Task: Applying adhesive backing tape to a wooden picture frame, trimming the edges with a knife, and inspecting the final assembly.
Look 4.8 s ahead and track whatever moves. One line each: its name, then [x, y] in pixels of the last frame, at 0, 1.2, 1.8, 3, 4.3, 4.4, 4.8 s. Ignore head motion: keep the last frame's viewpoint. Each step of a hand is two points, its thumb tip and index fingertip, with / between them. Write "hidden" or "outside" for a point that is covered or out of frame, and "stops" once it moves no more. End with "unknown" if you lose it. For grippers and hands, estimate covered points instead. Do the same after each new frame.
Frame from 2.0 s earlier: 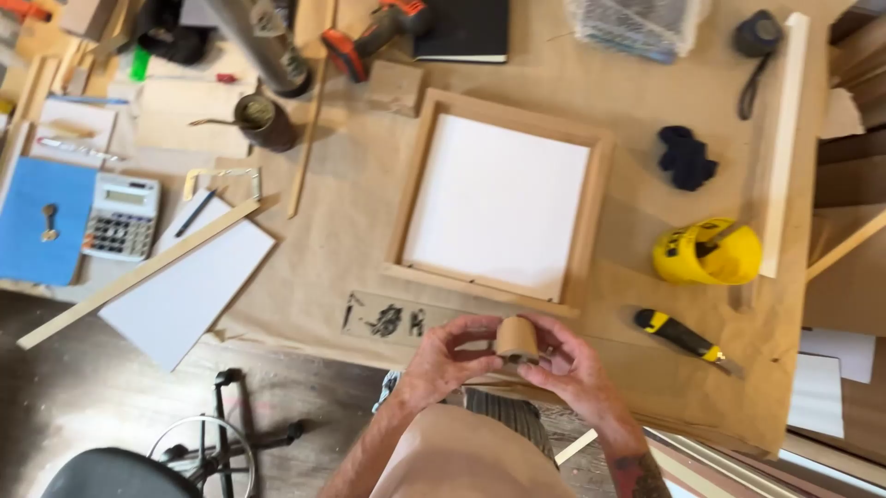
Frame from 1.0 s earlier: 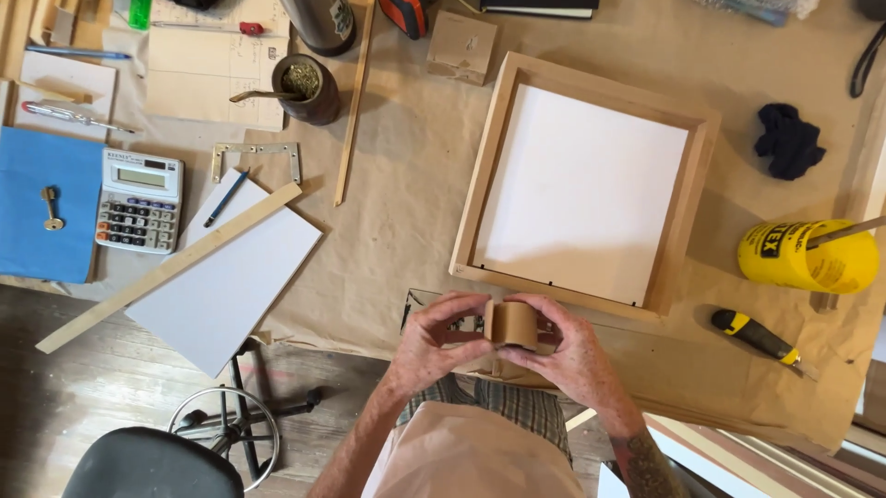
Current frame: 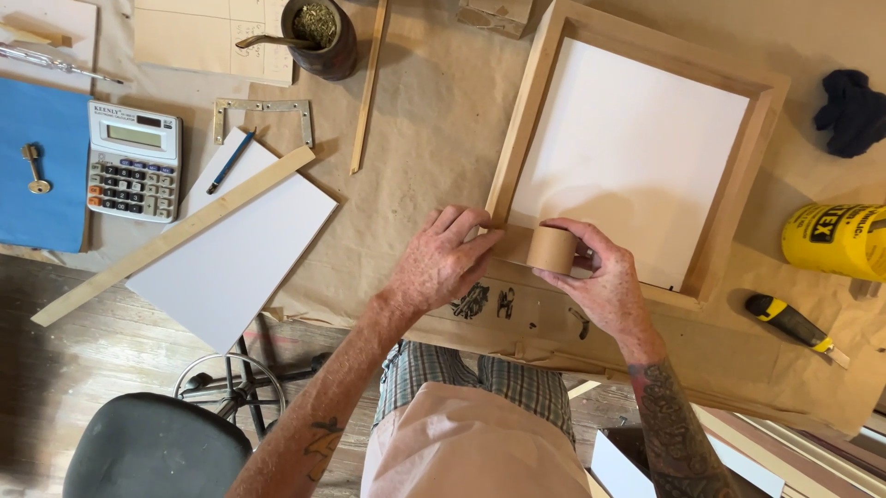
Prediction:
brown paper tape roll: [551, 249] [551, 250] [552, 250] [571, 258] [766, 318] stops
right hand: [537, 274]/[550, 221] [534, 272]/[552, 219] [535, 274]/[551, 218] [553, 283]/[566, 225] [746, 338]/[765, 287] [744, 334]/[763, 286] [741, 331]/[759, 286]

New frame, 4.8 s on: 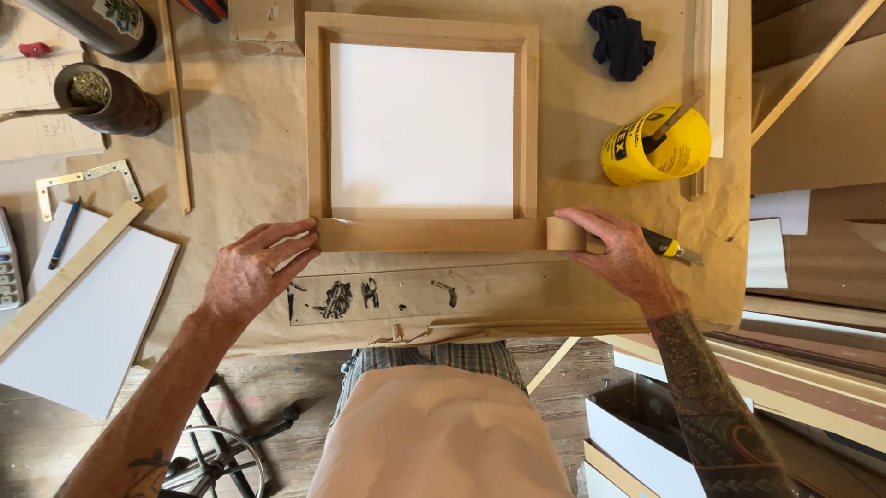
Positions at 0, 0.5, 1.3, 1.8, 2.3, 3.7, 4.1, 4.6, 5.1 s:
brown paper tape roll: [565, 234] [561, 234] [549, 234] [549, 234] [583, 236] [553, 221] [578, 205] hidden hidden
strip of brown paper tape: [432, 234] [429, 235] [425, 234] [424, 235] [431, 241] [550, 282] [579, 255] [584, 205] [580, 202]
left hand: [314, 247]/[324, 241] [314, 246]/[321, 241] [315, 246]/[319, 239] [313, 246]/[319, 238] [300, 243]/[289, 237] [546, 285]/[544, 265] [572, 252]/[567, 234] [576, 200]/[579, 175] [579, 180]/[575, 177]
right hand: [556, 252]/[553, 207] [554, 250]/[550, 209] [551, 253]/[537, 213] [548, 253]/[538, 213] [578, 261]/[582, 209] [567, 224]/[554, 197] [600, 238]/[589, 222] [599, 185]/[600, 173] [594, 192]/[597, 186]

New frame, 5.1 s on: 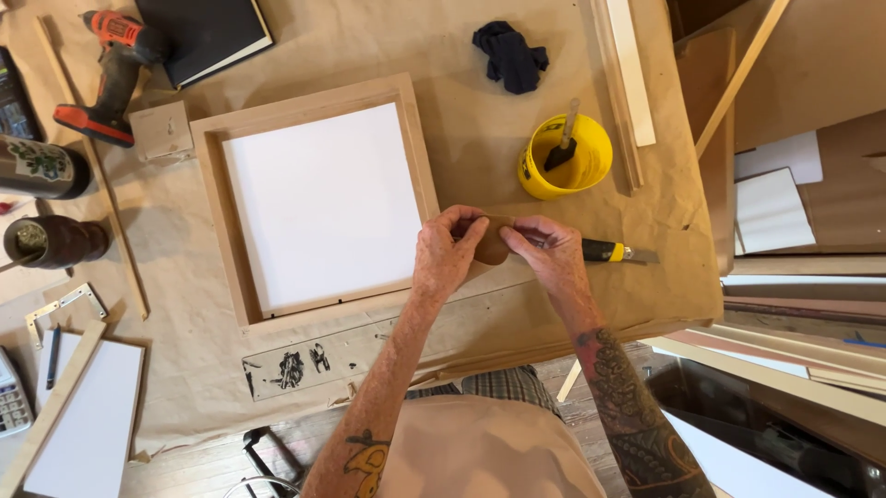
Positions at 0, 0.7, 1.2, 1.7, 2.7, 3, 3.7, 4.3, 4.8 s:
strip of brown paper tape: [491, 242] [488, 249] [497, 256] [501, 268] [496, 265] [506, 267] [503, 277] [506, 286] [509, 291]
left hand: [484, 222]/[483, 217] [485, 225]/[484, 220] [495, 238]/[494, 222] [498, 245]/[499, 240] [468, 245]/[463, 240] [501, 252]/[503, 250] [498, 264]/[498, 259] [504, 273]/[501, 268] [498, 277]/[498, 271]
right hand: [500, 231]/[506, 222] [509, 227]/[512, 212] [511, 230]/[514, 225] [504, 241]/[511, 234] [520, 254]/[521, 245] [514, 256]/[514, 246] [515, 256]/[516, 244] [522, 275]/[528, 256] [520, 277]/[518, 277]

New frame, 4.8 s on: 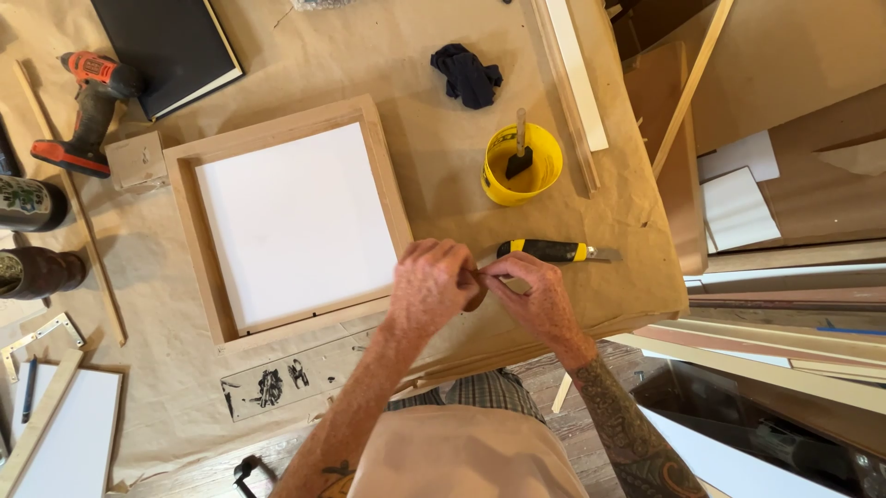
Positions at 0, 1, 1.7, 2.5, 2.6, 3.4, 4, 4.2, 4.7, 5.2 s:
yellow and black utility knife: [554, 250] [544, 252] [596, 219] [538, 218] [538, 219] [559, 217] [550, 223] stops
left hand: [466, 279]/[465, 273] [465, 287]/[459, 264] [470, 282]/[460, 263] [481, 286]/[470, 267] [482, 285]/[472, 268] [488, 277]/[480, 267] [496, 282]/[491, 271] [498, 283]/[491, 274] [494, 288]/[490, 279] [495, 290]/[487, 282]
right hand: [483, 276]/[481, 276] [553, 269]/[548, 238] [564, 230]/[559, 214] [514, 234]/[513, 219] [514, 234]/[512, 219] [535, 229]/[534, 219] [525, 233]/[526, 225] stops

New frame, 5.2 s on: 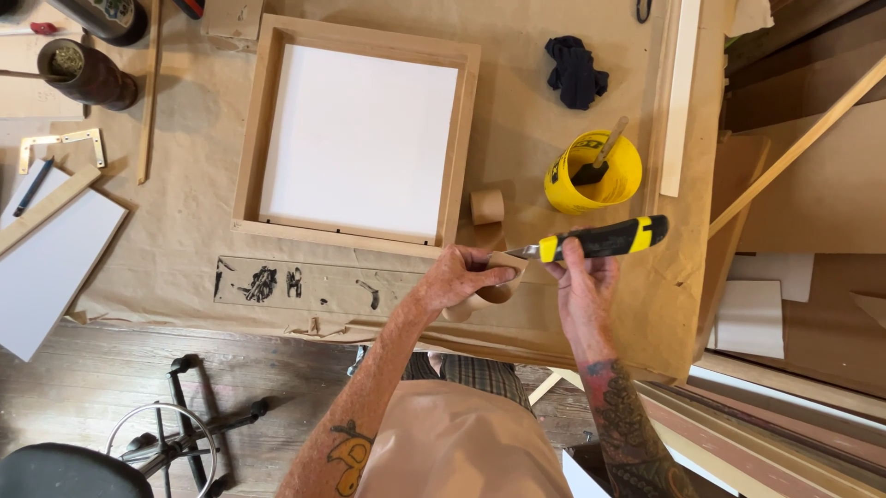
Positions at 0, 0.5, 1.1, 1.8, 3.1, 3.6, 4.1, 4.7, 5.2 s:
brown paper tape roll: [487, 206] [487, 206] [487, 206] [485, 213] [514, 131] stops
strip of brown paper tape: [494, 284] [484, 287] [450, 248] [401, 304] [363, 249] [393, 326] [417, 383] [457, 359] [423, 317]
yellow and black utility knife: [599, 239] [667, 256] [607, 269] [617, 282] stops
left hand: [523, 279]/[516, 270] [510, 273]/[509, 260] [465, 209]/[456, 159] [425, 272]/[424, 235] [377, 213]/[378, 210] [387, 271]/[406, 255] [430, 307]/[449, 307] [351, 266]/[351, 246] [301, 388]/[279, 381]
right hand: [571, 240]/[577, 232] [654, 255]/[655, 247] [593, 276]/[601, 249] [504, 224]/[486, 194] [427, 187]/[432, 172] [408, 300]/[406, 276] [431, 334]/[438, 321] [523, 478]/[542, 468] [570, 258]/[560, 241]

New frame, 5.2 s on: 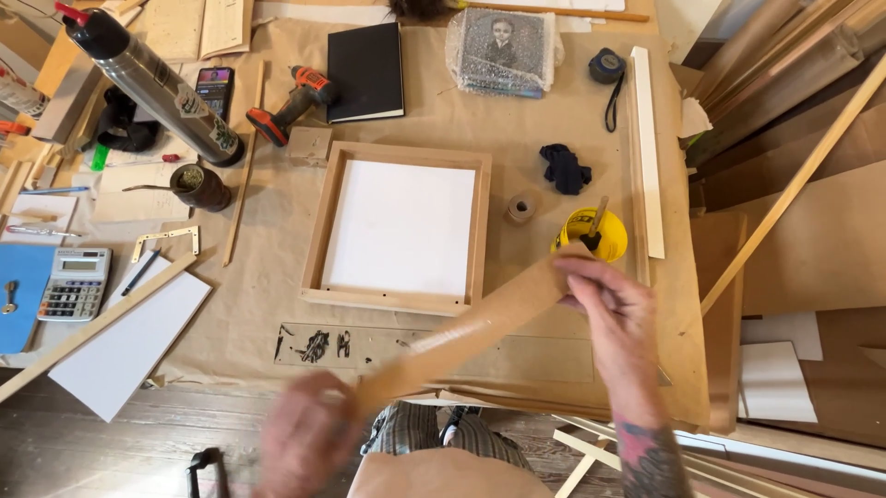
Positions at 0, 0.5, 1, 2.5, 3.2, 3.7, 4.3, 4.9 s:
strip of brown paper tape: [464, 336] [502, 392] [537, 340] [414, 332] stops
yellow plastic cup: [591, 237] [591, 237] [591, 237] [591, 237] [585, 247] [582, 243] [581, 240] [567, 238]
black foam brush with wooden handle: [594, 228] [594, 228] [594, 228] [594, 228] [585, 248] [592, 238] [596, 236] [579, 344]
left hand: [362, 405]/[348, 395] [483, 300]/[498, 293] [480, 313]/[485, 292] [556, 305]/[525, 223] [577, 288]/[577, 224] [581, 282]/[576, 217] [580, 277]/[561, 213] [395, 353]/[407, 340]
right hand: [573, 282]/[564, 269] [466, 336]/[478, 322] [527, 368]/[550, 355] [611, 239]/[618, 239] [576, 244]/[588, 246] [590, 225]/[601, 229] [595, 218]/[606, 223] [596, 340]/[598, 329]

